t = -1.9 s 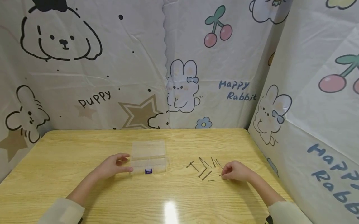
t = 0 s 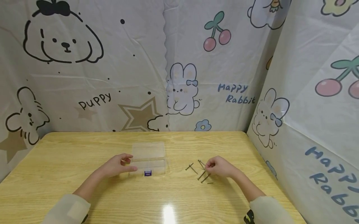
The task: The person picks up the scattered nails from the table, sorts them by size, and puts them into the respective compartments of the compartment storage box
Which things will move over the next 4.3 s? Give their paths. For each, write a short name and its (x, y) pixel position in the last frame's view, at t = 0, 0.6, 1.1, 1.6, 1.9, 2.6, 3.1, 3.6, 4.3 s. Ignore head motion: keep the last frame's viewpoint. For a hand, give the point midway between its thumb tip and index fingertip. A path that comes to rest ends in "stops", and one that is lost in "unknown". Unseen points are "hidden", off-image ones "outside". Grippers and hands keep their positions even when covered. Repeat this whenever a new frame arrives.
short thin nail: (204, 170) (195, 167) (185, 164) (175, 162) (169, 161) (154, 160) (144, 160) (139, 161) (139, 161)
right hand: (205, 169) (197, 166) (187, 163) (177, 162) (172, 160) (157, 160) (148, 160) (143, 161) (142, 161)

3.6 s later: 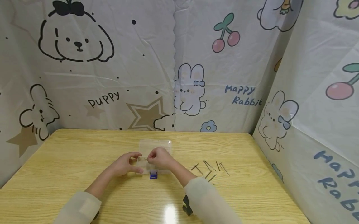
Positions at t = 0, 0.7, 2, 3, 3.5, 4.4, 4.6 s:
right hand: (149, 160) (148, 160) (153, 158) (181, 162) (195, 168) (212, 179) (215, 181)

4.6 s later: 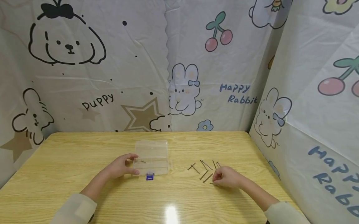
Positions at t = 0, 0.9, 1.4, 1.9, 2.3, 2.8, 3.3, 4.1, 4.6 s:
short thin nail: (212, 183) (211, 181) (202, 175) (190, 170) (181, 168) (172, 166) (164, 164) (151, 161) (145, 161)
right hand: (212, 181) (211, 180) (204, 173) (192, 168) (184, 167) (175, 165) (168, 163) (155, 161) (149, 161)

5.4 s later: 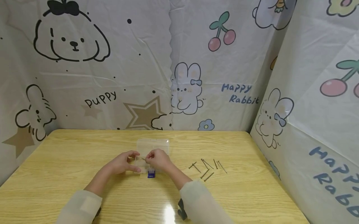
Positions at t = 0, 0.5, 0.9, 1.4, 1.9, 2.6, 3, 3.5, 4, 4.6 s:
right hand: (147, 159) (147, 159) (147, 159) (146, 159) (153, 155) (180, 151) (195, 152) (209, 156) (218, 161) (218, 164)

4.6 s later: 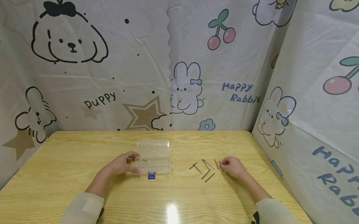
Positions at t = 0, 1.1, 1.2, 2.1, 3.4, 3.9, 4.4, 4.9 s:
short thin nail: (219, 164) (217, 161) (215, 160) (203, 159) (178, 158) (168, 158) (160, 158) (154, 158)
right hand: (219, 164) (218, 161) (217, 160) (205, 159) (181, 158) (171, 159) (163, 159) (158, 159)

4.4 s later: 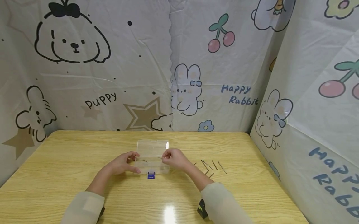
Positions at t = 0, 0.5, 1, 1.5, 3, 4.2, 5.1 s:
short thin nail: (160, 157) (154, 157) (150, 158) (150, 159) stops
right hand: (163, 158) (158, 158) (154, 159) (153, 159) (158, 155) (194, 156) (200, 170)

